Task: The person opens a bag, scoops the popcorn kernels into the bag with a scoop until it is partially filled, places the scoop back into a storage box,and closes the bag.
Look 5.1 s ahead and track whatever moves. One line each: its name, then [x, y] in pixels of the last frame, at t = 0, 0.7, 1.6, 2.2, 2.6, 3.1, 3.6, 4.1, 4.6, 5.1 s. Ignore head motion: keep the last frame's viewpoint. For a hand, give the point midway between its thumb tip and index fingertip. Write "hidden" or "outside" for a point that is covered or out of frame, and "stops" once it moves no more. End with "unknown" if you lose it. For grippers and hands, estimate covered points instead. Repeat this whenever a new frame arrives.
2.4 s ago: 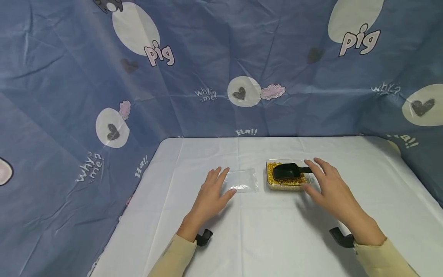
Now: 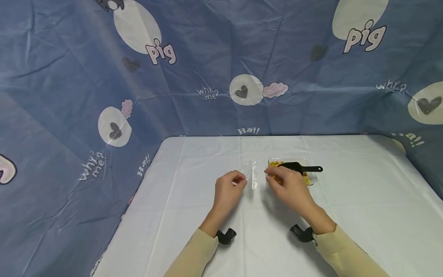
clear plastic zip bag: [249, 176] [255, 178] [257, 184] [253, 189] [255, 185] [255, 191] [256, 193] stops
left hand: [241, 180] [247, 184] [246, 186] [244, 184] [247, 186] [248, 190] stops
right hand: [262, 175] [255, 178] [255, 182] [255, 186] [248, 193] [249, 198] stops

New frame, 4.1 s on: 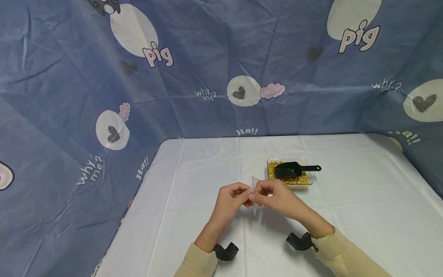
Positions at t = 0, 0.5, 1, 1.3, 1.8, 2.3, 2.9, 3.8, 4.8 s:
left hand: [249, 192] [248, 193] [246, 193] [245, 193] [244, 193] [244, 193] [241, 191] [237, 190] [237, 187]
right hand: [249, 199] [249, 199] [250, 198] [249, 198] [249, 197] [250, 197] [255, 193] [260, 189] [265, 187]

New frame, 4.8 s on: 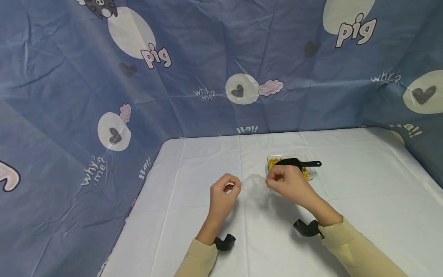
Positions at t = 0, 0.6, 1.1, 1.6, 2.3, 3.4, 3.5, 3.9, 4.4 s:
clear plastic zip bag: [255, 190] [253, 193] [252, 194] [251, 194] [249, 193] [247, 193] [247, 192] stops
black plastic scoop: [294, 163] [294, 163] [294, 163] [294, 163] [294, 163] [294, 163] [294, 163] [294, 163] [284, 163]
left hand: [236, 184] [252, 189] [252, 189] [253, 190] [252, 190] [251, 189] [251, 188] [248, 186] [247, 187]
right hand: [264, 183] [257, 186] [255, 188] [254, 190] [253, 190] [265, 176] [269, 173] [287, 165] [300, 164]

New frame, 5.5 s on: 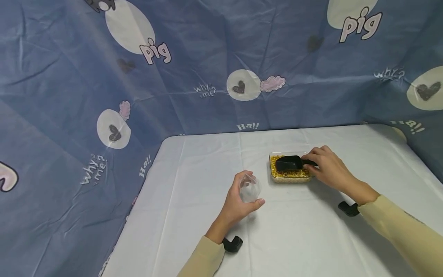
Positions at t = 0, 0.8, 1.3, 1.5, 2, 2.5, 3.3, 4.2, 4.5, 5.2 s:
black plastic scoop: [294, 163] [307, 160] [312, 158] [313, 158] [308, 162] [302, 163] [297, 163] [290, 163] [288, 165] [286, 167]
right hand: [298, 163] [312, 162] [318, 159] [320, 159] [315, 163] [309, 165] [302, 165] [293, 165] stops

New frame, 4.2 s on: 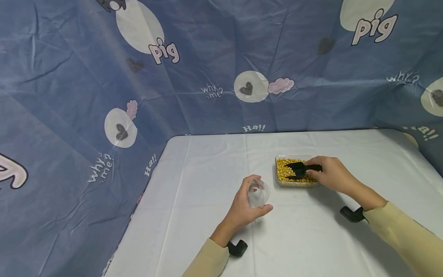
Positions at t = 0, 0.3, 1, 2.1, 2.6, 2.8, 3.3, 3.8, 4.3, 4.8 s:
clear plastic zip bag: [258, 195] [258, 195] [258, 196] [253, 191] [253, 188] [253, 186] [256, 184] [260, 185] [263, 190] [263, 191]
black plastic scoop: [301, 168] [300, 169] [300, 171] [304, 168] [306, 167] [304, 167] [297, 169] [288, 174] [280, 181] [275, 185]
left hand: [261, 191] [261, 191] [260, 191] [256, 186] [256, 183] [256, 182] [257, 182] [263, 183] [266, 185] [269, 187]
right hand: [300, 168] [300, 167] [302, 166] [310, 165] [311, 164] [310, 164] [303, 165] [294, 169] [286, 174] [279, 178]

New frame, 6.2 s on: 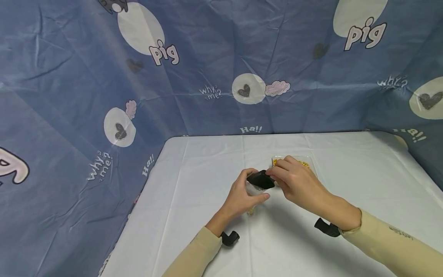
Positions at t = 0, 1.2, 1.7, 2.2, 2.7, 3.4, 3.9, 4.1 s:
black plastic scoop: [263, 179] [273, 177] [283, 168] [297, 165] [307, 166] [316, 164] [316, 164] [312, 166]
right hand: [267, 177] [278, 171] [289, 164] [303, 160] [311, 162] [319, 160] [318, 160] [315, 162]

